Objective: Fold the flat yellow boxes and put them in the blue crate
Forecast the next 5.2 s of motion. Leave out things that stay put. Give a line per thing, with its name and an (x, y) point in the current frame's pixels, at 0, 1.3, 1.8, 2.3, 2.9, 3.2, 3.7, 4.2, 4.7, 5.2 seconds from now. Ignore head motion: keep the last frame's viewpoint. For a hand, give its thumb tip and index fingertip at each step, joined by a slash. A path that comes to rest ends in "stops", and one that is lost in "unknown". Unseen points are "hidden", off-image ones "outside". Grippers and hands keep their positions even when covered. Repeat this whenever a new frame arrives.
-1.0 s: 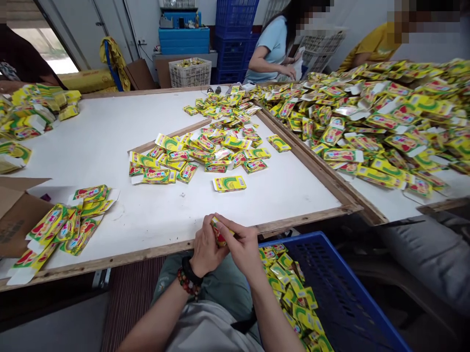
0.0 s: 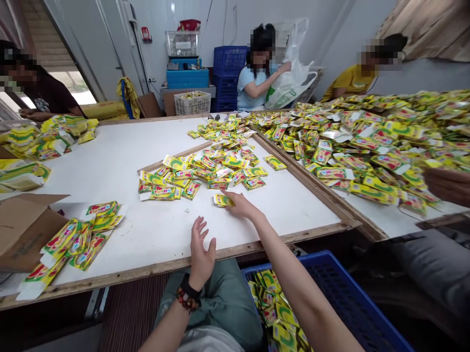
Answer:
small yellow box: (223, 200) (219, 237) hidden hidden hidden hidden hidden hidden hidden hidden
small yellow box: hidden hidden hidden hidden (209, 233) (223, 243) (218, 239) (226, 241) (226, 247) (221, 242)
left hand: (215, 236)/(202, 219) (230, 248)/(222, 231) (162, 182)/(154, 176) (181, 205)/(183, 204) (183, 220)/(191, 205) (231, 263)/(227, 225) (225, 245)/(204, 225) (234, 249)/(217, 225) (233, 256)/(219, 235) (233, 251)/(218, 229)
right hand: (228, 209)/(218, 192) (216, 240)/(210, 227) unknown

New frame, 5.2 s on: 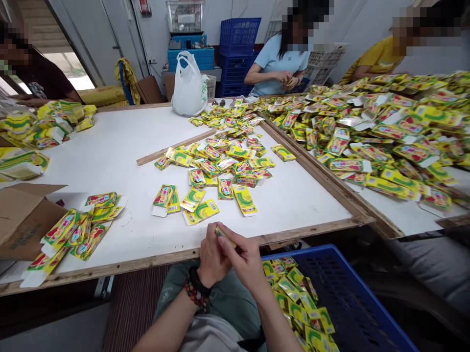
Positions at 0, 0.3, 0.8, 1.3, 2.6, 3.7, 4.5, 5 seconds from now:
small yellow box: (192, 199) (192, 199) (192, 199) (192, 199) (227, 251) (247, 252) (247, 256) (244, 254)
left hand: (235, 246)/(220, 223) (232, 244)/(220, 223) (233, 244)/(213, 226) (226, 242)/(213, 226) (232, 255)/(216, 236) (236, 263)/(234, 238) (232, 251)/(228, 239) (233, 250)/(230, 238)
right hand: (220, 239)/(216, 223) (220, 243)/(220, 220) (218, 241)/(213, 222) (220, 240)/(212, 222) (231, 246)/(221, 232) (253, 241)/(254, 225) (249, 251)/(263, 233) (238, 248)/(271, 225)

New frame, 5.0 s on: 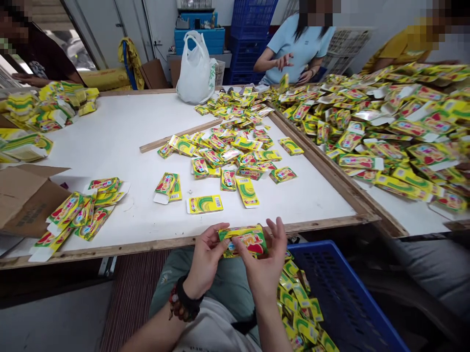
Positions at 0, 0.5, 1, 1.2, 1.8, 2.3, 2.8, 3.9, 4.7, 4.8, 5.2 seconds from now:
small yellow box: (204, 204) (204, 204) (204, 204) (210, 203) (213, 217) (224, 227) (228, 228) hidden hidden hidden hidden
small yellow box: (164, 187) (164, 187) (164, 187) (164, 187) (164, 187) (164, 187) (164, 187) (221, 218) (227, 230) (228, 232) (228, 236)
left hand: (233, 238)/(230, 227) (232, 247)/(235, 229) (230, 241)/(230, 222) (210, 220)/(209, 197) (222, 218)/(204, 194) (235, 234)/(225, 213) (235, 235)/(227, 221) (223, 221)/(212, 196) (233, 236)/(217, 212) (233, 238)/(222, 215) (236, 242)/(227, 220)
right hand: (237, 236)/(272, 216) (234, 240)/(240, 211) (259, 246)/(263, 223) (287, 261)/(289, 241) (219, 227)/(215, 209) (221, 230)/(218, 218) (220, 231)/(217, 213) (227, 226)/(221, 215) unknown

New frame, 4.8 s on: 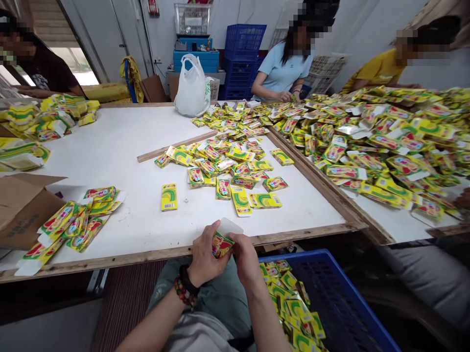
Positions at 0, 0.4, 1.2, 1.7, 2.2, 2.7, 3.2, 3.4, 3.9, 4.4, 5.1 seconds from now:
small yellow box: (223, 241) (223, 244) (286, 292) hidden hidden hidden hidden hidden hidden hidden hidden
small yellow box: (169, 198) (169, 198) (169, 198) (166, 198) (210, 227) (209, 233) (208, 229) (213, 232) (214, 235) hidden hidden
small yellow box: (195, 177) (195, 177) (195, 177) (195, 177) (195, 177) (195, 177) (195, 177) (195, 177) (195, 177) (195, 174) (216, 228)
small yellow box: hidden hidden hidden hidden hidden hidden hidden hidden hidden (207, 181) (208, 195)
left hand: (228, 247)/(217, 223) (231, 251)/(222, 228) (193, 214)/(187, 203) (166, 205)/(169, 198) (220, 235)/(205, 209) (220, 238)/(208, 218) (219, 238)/(212, 228) (221, 241)/(214, 229) (223, 248)/(220, 227) (204, 182)/(190, 166) (223, 233)/(206, 214)
right hand: (229, 232)/(220, 230) (222, 239)/(218, 227) (276, 271)/(275, 260) (210, 244)/(209, 228) (215, 225)/(207, 228) (208, 231)/(206, 216) (206, 231)/(201, 217) (212, 225)/(206, 215) (225, 237)/(216, 223) (243, 253)/(239, 240) (217, 216)/(209, 225)

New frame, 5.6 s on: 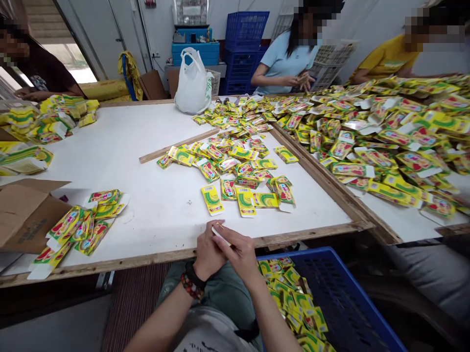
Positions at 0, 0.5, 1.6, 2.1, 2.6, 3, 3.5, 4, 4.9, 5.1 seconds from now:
small yellow box: (212, 199) (212, 199) (214, 220) (224, 244) (225, 243) (228, 254) hidden hidden hidden hidden
small yellow box: (245, 201) (245, 201) (245, 201) (245, 201) (245, 201) (245, 201) (246, 203) (229, 234) (226, 242) (239, 257)
left hand: (228, 241)/(219, 224) (226, 240)/(219, 235) (215, 226)/(224, 212) (229, 245)/(216, 227) (231, 247)/(221, 226) (233, 253)/(228, 232) (224, 208)/(242, 202) (234, 244)/(222, 215) (231, 247)/(225, 232) (242, 258)/(243, 237)
right hand: (216, 238)/(212, 225) (217, 241)/(208, 223) (220, 220)/(212, 212) (227, 232)/(219, 231) (224, 233)/(218, 223) (226, 247)/(216, 232) (260, 223)/(248, 207) (240, 229)/(233, 213) (220, 242)/(215, 224) (248, 250)/(238, 237)

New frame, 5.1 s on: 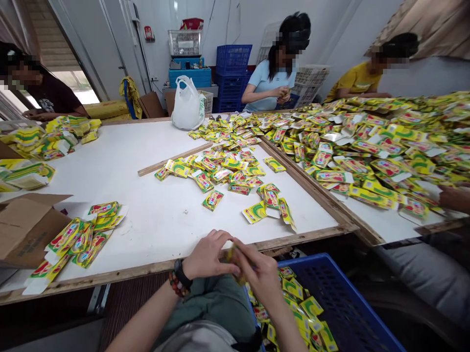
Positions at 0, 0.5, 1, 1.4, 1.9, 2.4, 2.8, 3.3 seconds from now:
small yellow box: (213, 199) (213, 206) (219, 243) (223, 244) (225, 252) hidden hidden hidden
small yellow box: hidden hidden (179, 168) (179, 168) (179, 168) (184, 170) (197, 219) (228, 227)
long wooden stick: (175, 158) (175, 158) (175, 158) (175, 158) (175, 158) (175, 158) (175, 158) (165, 160)
left hand: (236, 260)/(236, 240) (218, 214)/(212, 203) (226, 248)/(211, 228) (231, 253)/(220, 227) (229, 256)/(230, 233) (179, 183)/(179, 176) (200, 230)/(204, 210) (161, 169)/(160, 165)
right hand: (240, 252)/(231, 240) (237, 233)/(233, 227) (222, 236)/(217, 231) (222, 240)/(218, 230) (232, 251)/(226, 237) unknown

